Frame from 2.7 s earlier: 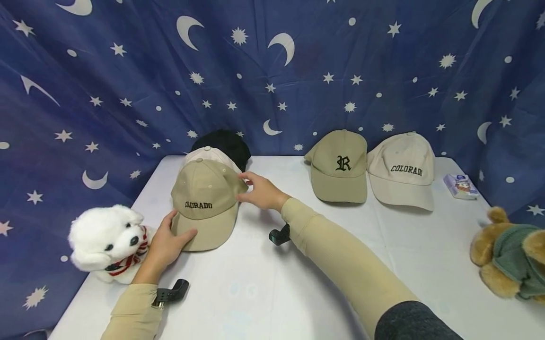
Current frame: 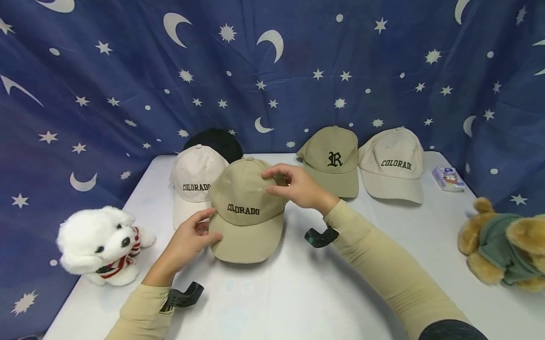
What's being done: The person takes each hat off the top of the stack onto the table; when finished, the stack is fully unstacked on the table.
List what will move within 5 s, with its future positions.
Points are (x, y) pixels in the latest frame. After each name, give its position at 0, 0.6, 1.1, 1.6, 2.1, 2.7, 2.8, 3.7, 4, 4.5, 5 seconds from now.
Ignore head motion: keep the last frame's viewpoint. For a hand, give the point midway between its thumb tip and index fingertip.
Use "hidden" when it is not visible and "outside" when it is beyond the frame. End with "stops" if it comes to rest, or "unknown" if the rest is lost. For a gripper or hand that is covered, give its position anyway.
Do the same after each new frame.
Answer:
khaki COLORADO cap: (247, 210) (265, 212) (282, 214) (301, 215) (316, 218) (335, 219) (338, 221) (366, 226) (376, 227) (391, 229) (398, 233)
left hand: (218, 222) (234, 228) (252, 230) (271, 229) (286, 229) (305, 230) (308, 231) (334, 237) (343, 238) (359, 240) (367, 244)
right hand: (264, 183) (283, 185) (301, 185) (322, 186) (332, 185) (349, 185) (351, 185) (380, 188) (391, 189) (406, 189) (415, 189)

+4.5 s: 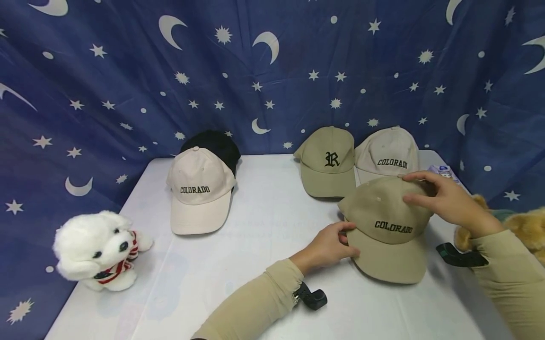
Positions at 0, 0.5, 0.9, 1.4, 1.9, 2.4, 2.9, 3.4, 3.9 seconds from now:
khaki COLORADO cap: (388, 228) (395, 231) (401, 232) (408, 235) (410, 238) (412, 245) (415, 239) (417, 234) (416, 233)
left hand: (357, 239) (365, 243) (372, 247) (380, 250) (381, 254) (382, 258) (385, 253) (391, 247) (389, 249)
right hand: (402, 188) (411, 188) (412, 187) (416, 186) (421, 189) (422, 194) (419, 187) stops

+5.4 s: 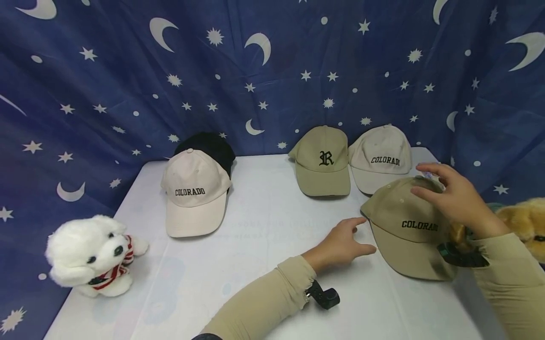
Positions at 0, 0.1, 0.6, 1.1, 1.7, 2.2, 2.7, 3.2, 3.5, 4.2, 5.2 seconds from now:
left hand: (370, 233) (361, 228) (315, 212) (281, 208) (245, 206) (209, 202) (181, 203) (175, 207) stops
right hand: (413, 177) (410, 176) (383, 178) (355, 183) (324, 187) (298, 184) (278, 186) (255, 186) (244, 185) (226, 182) (213, 179)

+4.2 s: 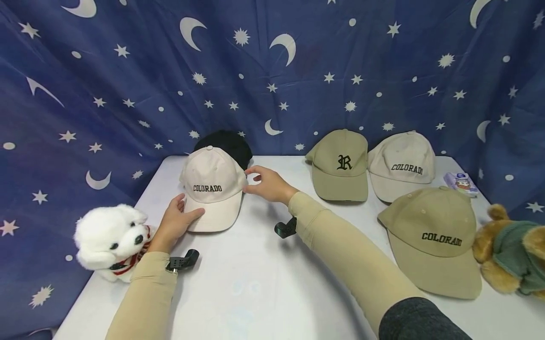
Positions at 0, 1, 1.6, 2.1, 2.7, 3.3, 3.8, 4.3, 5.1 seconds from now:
pale pink COLORADO cap: (212, 188) (210, 191) (210, 193) (215, 198) (233, 199) (255, 203) (271, 202) (287, 201) (318, 208)
left hand: (191, 201) (191, 202) (192, 201) (196, 205) (212, 206) (232, 208) (246, 209) (261, 209) (290, 218)
right hand: (243, 181) (231, 177) (226, 183) (230, 180) (247, 177) (269, 176) (283, 173) (302, 170) (332, 175)

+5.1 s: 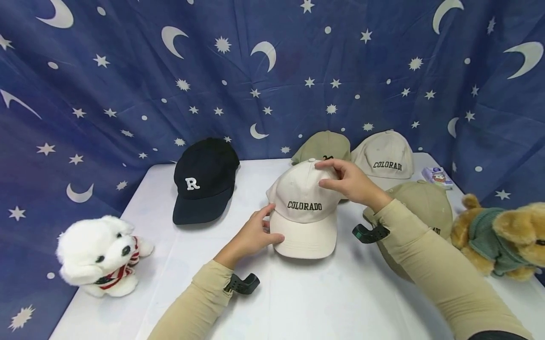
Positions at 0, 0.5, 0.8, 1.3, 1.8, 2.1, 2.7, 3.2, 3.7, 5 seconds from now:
pale pink COLORADO cap: (304, 208) (320, 214) (327, 217) (332, 219) (333, 225) (333, 230) (332, 239) (332, 229) (333, 224) (338, 221)
left hand: (279, 219) (293, 226) (301, 229) (306, 232) (306, 238) (304, 244) (304, 252) (307, 241) (309, 237) (317, 234)
right hand: (317, 175) (333, 178) (340, 182) (346, 184) (347, 190) (346, 194) (344, 199) (343, 193) (344, 188) (348, 184)

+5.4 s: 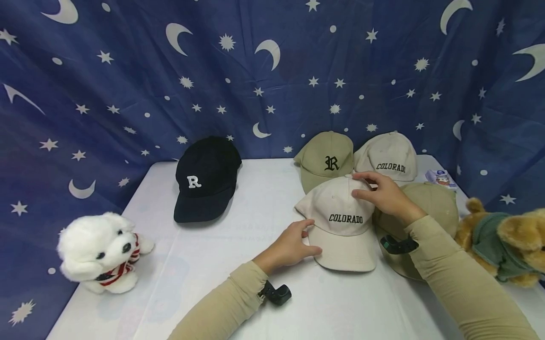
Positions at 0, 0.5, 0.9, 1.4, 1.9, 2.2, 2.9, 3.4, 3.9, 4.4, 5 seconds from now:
left hand: (317, 235) (305, 228) (289, 222) (265, 214) (237, 208) (220, 204) (194, 201) (187, 202) stops
right hand: (352, 184) (359, 177) (355, 176) (335, 183) (312, 187) (298, 188) (274, 189) (259, 190) (251, 191) (244, 191) (237, 185)

